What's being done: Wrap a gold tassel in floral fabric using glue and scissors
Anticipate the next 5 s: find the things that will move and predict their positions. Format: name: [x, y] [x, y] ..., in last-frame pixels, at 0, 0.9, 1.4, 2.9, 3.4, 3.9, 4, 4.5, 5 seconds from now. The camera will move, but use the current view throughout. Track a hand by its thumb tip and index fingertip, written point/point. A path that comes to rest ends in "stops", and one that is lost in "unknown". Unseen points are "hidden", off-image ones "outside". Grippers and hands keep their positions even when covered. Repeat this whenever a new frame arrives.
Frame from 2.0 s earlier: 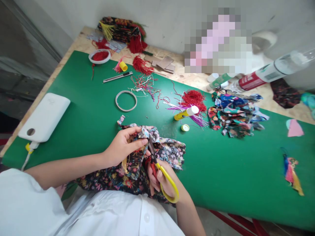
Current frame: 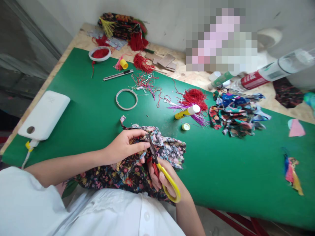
red and yellow scissors: [157, 165] [158, 166] [157, 166] [166, 166] [208, 142] [205, 131] stops
large black floral fabric: [130, 172] [130, 171] [130, 172] [134, 171] [138, 170] [140, 169] [140, 169] [142, 169] [132, 172]
floral fabric strip with gold tassel: [138, 151] [138, 151] [138, 153] [138, 153] [132, 153] [134, 150] [134, 150] [135, 145] [133, 140]
left hand: [155, 146]/[151, 145] [152, 138]/[157, 136] [153, 141]/[155, 149] [155, 143]/[155, 146] [154, 148]/[155, 145] [152, 145]/[156, 141] [151, 144]/[154, 137] [150, 136]/[151, 127] [143, 123]/[142, 115]
right hand: [159, 173]/[153, 175] [160, 175]/[150, 176] [161, 175]/[149, 176] [159, 171]/[159, 173] [205, 145]/[211, 142] [203, 134]/[206, 130] [202, 133]/[206, 129] [206, 133]/[210, 127] [147, 165]/[142, 146]

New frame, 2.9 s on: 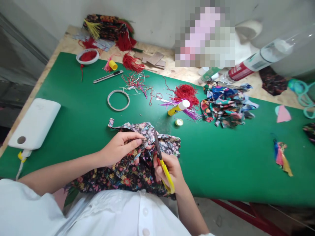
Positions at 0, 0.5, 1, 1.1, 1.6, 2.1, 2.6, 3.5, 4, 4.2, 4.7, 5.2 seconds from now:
red and yellow scissors: [162, 163] [201, 136] [198, 124] stops
large black floral fabric: [130, 170] [136, 169] [138, 168] [137, 168] [139, 168] [130, 172] [110, 179] [123, 169] stops
floral fabric strip with gold tassel: [132, 152] [127, 153] [128, 150] [128, 150] [129, 145] [126, 140] [133, 133] [148, 125] [150, 124] [149, 121] [149, 120] [149, 133]
left hand: [147, 141]/[149, 144] [148, 147]/[150, 143] [146, 144]/[150, 139] [145, 142]/[148, 135] [143, 135]/[143, 126] [134, 123]/[133, 114] [132, 118]/[132, 108] [152, 117]/[147, 100] [146, 115]/[143, 113] [144, 110]/[138, 109] [141, 109]/[136, 107] [141, 107]/[150, 119]
right hand: [154, 168]/[156, 170] [198, 138]/[203, 135] [197, 128]/[199, 124] [196, 127]/[199, 122] [199, 127]/[202, 121] [144, 164]/[138, 145] [127, 190]/[115, 183] [155, 128]/[158, 136] [155, 131]/[156, 132] [155, 133]/[158, 135] [156, 134]/[161, 137] [164, 132]/[164, 140]

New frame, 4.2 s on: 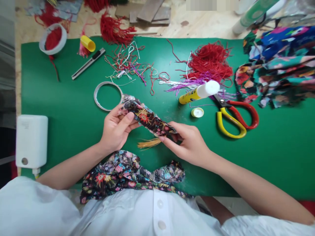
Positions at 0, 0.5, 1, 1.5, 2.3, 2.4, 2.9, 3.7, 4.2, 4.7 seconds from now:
floral fabric strip with gold tassel: [150, 122] [150, 121] [151, 142] [158, 141] [161, 138] [159, 136] stops
left hand: [137, 112]/[132, 107] [135, 109]/[130, 104] [131, 111]/[150, 119] [156, 145]/[153, 144] [153, 148]/[169, 134] [152, 142]/[168, 135] [154, 144]/[162, 143] [158, 143]/[161, 148] [157, 142]/[162, 145] [157, 142]/[160, 145]
right hand: [161, 135]/[165, 136] [162, 140]/[169, 142] [172, 142]/[173, 149] [163, 144]/[166, 149] [163, 143]/[167, 151] [163, 142]/[169, 151] [171, 127]/[168, 125] [162, 141]/[158, 140] [164, 139]/[164, 141] [166, 144]/[164, 144]

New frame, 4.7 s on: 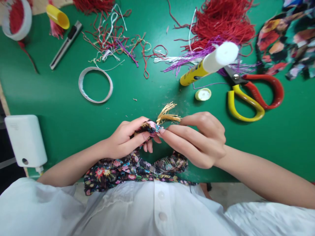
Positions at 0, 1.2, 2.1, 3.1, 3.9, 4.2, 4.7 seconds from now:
yellow glue stick: [207, 65] [207, 65] [191, 122] [186, 150] [185, 142] [194, 143] [177, 148]
left hand: [153, 134]/[157, 137] [156, 132]/[154, 144] [151, 130]/[159, 132] [153, 132]/[157, 137] [152, 130]/[158, 135] [151, 129]/[154, 137] [150, 130]/[149, 141]
right hand: [164, 136]/[162, 136] [160, 138]/[155, 136] [179, 131]/[184, 117] [173, 138]/[183, 153] [172, 139]/[168, 137] [166, 136]/[160, 129] [157, 139]/[156, 126]

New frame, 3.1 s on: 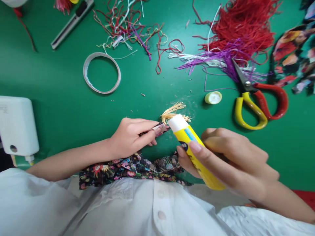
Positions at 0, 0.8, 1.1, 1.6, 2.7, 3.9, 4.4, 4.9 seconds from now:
yellow glue stick: [196, 152] [197, 144] [210, 146] [188, 149] [225, 92] [230, 76] stops
floral fabric strip with gold tassel: [160, 129] [160, 129] [159, 129] [158, 131] [158, 129] [161, 130] [162, 140] [175, 136]
left hand: [159, 130]/[162, 135] [159, 128]/[164, 134] [158, 127]/[159, 135] [156, 128]/[154, 139] [159, 129]/[161, 134] [157, 129]/[159, 138] [162, 139]/[157, 147] [157, 128]/[154, 131]
right hand: [181, 138]/[191, 154] [180, 139]/[179, 137] [176, 136]/[173, 127] [165, 138]/[167, 124] [208, 104]/[231, 76] unknown

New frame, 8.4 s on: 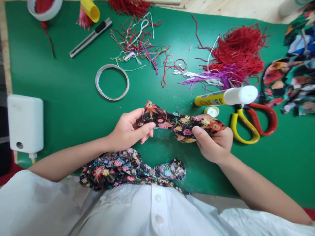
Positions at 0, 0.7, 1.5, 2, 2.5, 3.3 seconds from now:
red and yellow scissors: [245, 113] [245, 113] [245, 113] [244, 115] [303, 101] [303, 168]
floral fabric strip with gold tassel: [178, 123] [165, 134] [147, 115] [151, 116] [151, 110] [136, 115]
left hand: [157, 123]/[152, 124] [158, 147]/[158, 138] [143, 98]/[150, 103] [157, 123]/[156, 102] [164, 131]/[154, 108] [159, 140]/[145, 132]

